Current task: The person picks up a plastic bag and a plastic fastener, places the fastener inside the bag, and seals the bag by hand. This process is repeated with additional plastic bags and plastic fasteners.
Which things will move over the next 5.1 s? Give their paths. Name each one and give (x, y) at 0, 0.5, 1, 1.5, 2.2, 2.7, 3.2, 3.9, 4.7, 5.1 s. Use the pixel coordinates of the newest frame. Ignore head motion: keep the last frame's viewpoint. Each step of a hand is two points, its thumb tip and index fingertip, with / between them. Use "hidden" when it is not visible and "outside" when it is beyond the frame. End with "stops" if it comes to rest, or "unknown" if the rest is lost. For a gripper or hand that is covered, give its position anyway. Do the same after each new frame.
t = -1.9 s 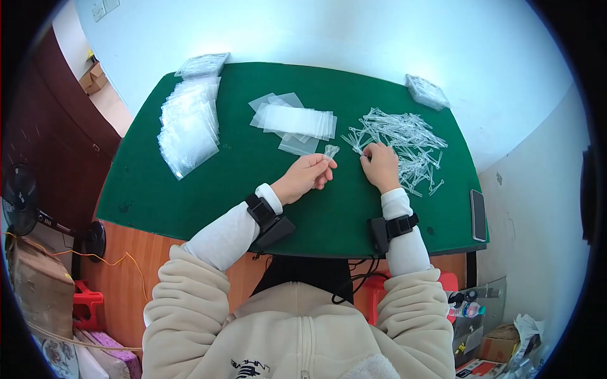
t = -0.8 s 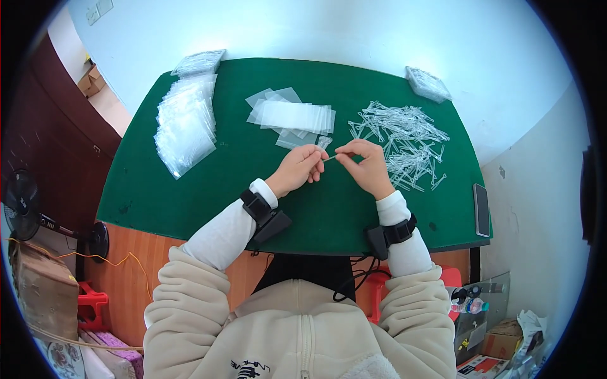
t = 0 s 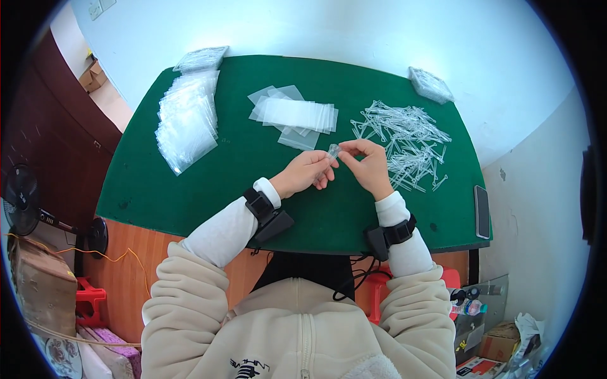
bunch of clear plastic fasteners: (331, 154) (332, 157) (332, 159) (336, 163) (313, 153) (298, 132) (324, 163) (333, 165) (315, 154) (312, 154)
clear plastic fastener: hidden hidden hidden hidden (351, 147) (317, 167) (336, 161) hidden hidden hidden
left hand: (328, 159)/(336, 168) (330, 162)/(337, 169) (330, 165)/(341, 167) (336, 172)/(341, 174) (315, 154)/(323, 156) (300, 133)/(307, 135) (328, 163)/(334, 169) (335, 172)/(342, 173) (319, 158)/(325, 158) (315, 152)/(322, 154)
right hand: (342, 153)/(342, 146) (343, 156)/(344, 153) (341, 156)/(342, 152) (348, 158)/(349, 153) (364, 156)/(367, 158) (339, 164)/(339, 163) (345, 156)/(346, 151) (344, 160)/(347, 153) (358, 153)/(358, 151) (363, 152)/(361, 149)

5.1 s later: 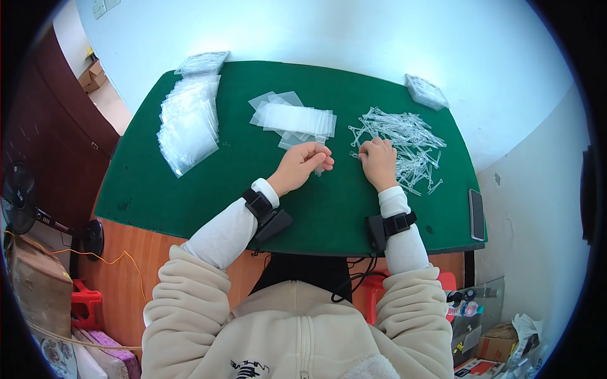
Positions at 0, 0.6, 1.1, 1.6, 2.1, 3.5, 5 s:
bunch of clear plastic fasteners: (320, 155) (340, 165) (347, 155) (339, 155) (344, 156) (304, 152) (210, 153)
left hand: (323, 154)/(329, 156) (344, 166)/(350, 169) (346, 164)/(352, 161) (335, 167)/(337, 162) (342, 167)/(345, 161) (306, 160)/(309, 156) (207, 145)/(220, 140)
right hand: (365, 156)/(364, 152) (353, 154)/(351, 145) (353, 158)/(353, 152) (339, 162)/(342, 160) (344, 163)/(349, 162) (309, 158)/(311, 153) (298, 228)/(293, 232)

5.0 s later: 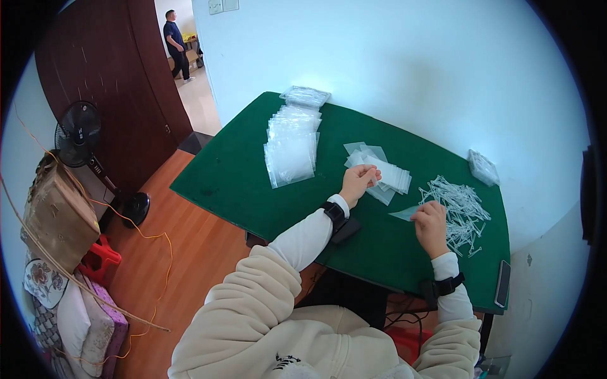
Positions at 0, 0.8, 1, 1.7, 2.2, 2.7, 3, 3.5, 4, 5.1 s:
bunch of clear plastic fasteners: (371, 175) (402, 181) (403, 179) (411, 176) (413, 185) (409, 179) (420, 199) (420, 210) (422, 207) (427, 186)
clear zip bag: (408, 214) (425, 229) (423, 227) (425, 192) (425, 194) (417, 203) (418, 220) (418, 220) (419, 218) (426, 194)
left hand: (374, 170)/(376, 170) (405, 178)/(405, 178) (406, 177)/(406, 177) (415, 174)/(415, 173) (414, 179)/(417, 179) (412, 176)/(412, 175) (423, 197)/(423, 199) (422, 206)/(422, 206) (413, 213)/(412, 209) (424, 180)/(423, 179)
right hand: (417, 221)/(416, 222) (422, 232)/(423, 210) (414, 237)/(416, 208) (415, 199)/(437, 176) (414, 201)/(435, 177) (424, 197)/(423, 189) (430, 191)/(426, 190) (424, 196)/(423, 199) (424, 197)/(424, 199) (439, 190)/(433, 192)

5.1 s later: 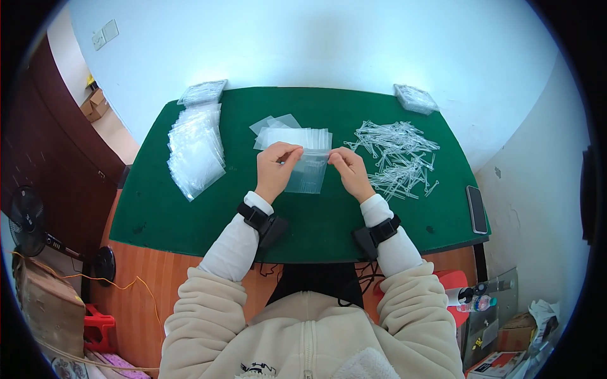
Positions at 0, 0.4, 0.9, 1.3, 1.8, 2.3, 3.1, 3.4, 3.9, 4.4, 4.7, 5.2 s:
bunch of clear plastic fasteners: (311, 156) (312, 161) (323, 169) (316, 160) (328, 161) (312, 160) (318, 174) (324, 162) (324, 178) (325, 200) (329, 197) (329, 193)
clear zip bag: (307, 171) (312, 166) (323, 171) (316, 160) (325, 159) (313, 159) (318, 172) (322, 162) (323, 177) (324, 198) (328, 195) (328, 190)
left hand: (301, 152)/(300, 149) (302, 148)/(300, 143) (313, 162)/(311, 165) (298, 143)/(299, 152) (304, 149)/(306, 156) (306, 148)/(303, 140) (310, 164)/(307, 166) (307, 156)/(305, 160) (308, 155)/(307, 163) (320, 172)/(316, 177) (322, 174)/(319, 175) (312, 173)/(309, 172)
right hand: (333, 155)/(328, 159) (327, 167)/(329, 169) (334, 160)/(336, 163) (340, 151)/(339, 157) (355, 147)/(352, 153) (333, 163)/(338, 147) (328, 168)/(329, 163) (344, 151)/(345, 157) (360, 144)/(355, 154) (323, 170)/(324, 173) (327, 169)/(327, 172) (332, 163)/(333, 161)

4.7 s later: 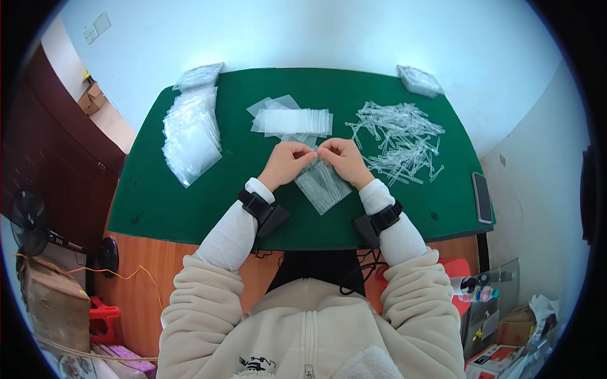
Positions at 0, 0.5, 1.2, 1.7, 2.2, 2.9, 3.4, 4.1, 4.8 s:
bunch of clear plastic fasteners: (322, 184) (323, 181) (314, 185) (313, 176) (314, 169) (314, 169) (314, 169) (310, 181) (310, 186)
clear zip bag: (322, 182) (322, 178) (313, 182) (313, 170) (314, 165) (315, 164) (315, 164) (310, 177) (311, 181)
left hand: (314, 158)/(311, 160) (304, 158)/(301, 156) (298, 166)/(297, 164) (312, 164)/(311, 158) (346, 269)/(347, 263) (367, 291)/(373, 289) (367, 283)/(376, 278) (379, 279)/(381, 282) (397, 275)/(401, 278)
right hand: (320, 152)/(320, 156) (326, 146)/(327, 143) (318, 164)/(319, 163) (328, 160)/(330, 158) (338, 158)/(340, 156) (342, 155)/(344, 155) (341, 154)/(343, 154) (333, 160)/(334, 157) (361, 294)/(363, 292)

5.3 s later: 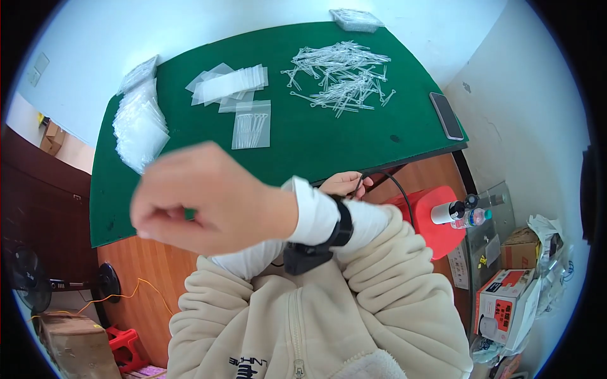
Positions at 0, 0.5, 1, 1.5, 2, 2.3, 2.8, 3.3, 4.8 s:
left hand: (361, 179)/(368, 184) (354, 182)/(358, 179) (340, 216)/(340, 213) (347, 168)/(345, 163) (323, 160)/(327, 161) (361, 235)/(374, 221) (207, 151)/(211, 142) (198, 73)/(201, 73) (245, 106)/(245, 90)
right hand: (149, 223)/(155, 224) (241, 202)/(238, 197) (273, 220)/(272, 217) (237, 278)/(232, 273) (328, 181)/(328, 183) (288, 91)/(284, 89) (236, 92)/(235, 90) (230, 78)/(229, 74) (262, 100)/(264, 95)

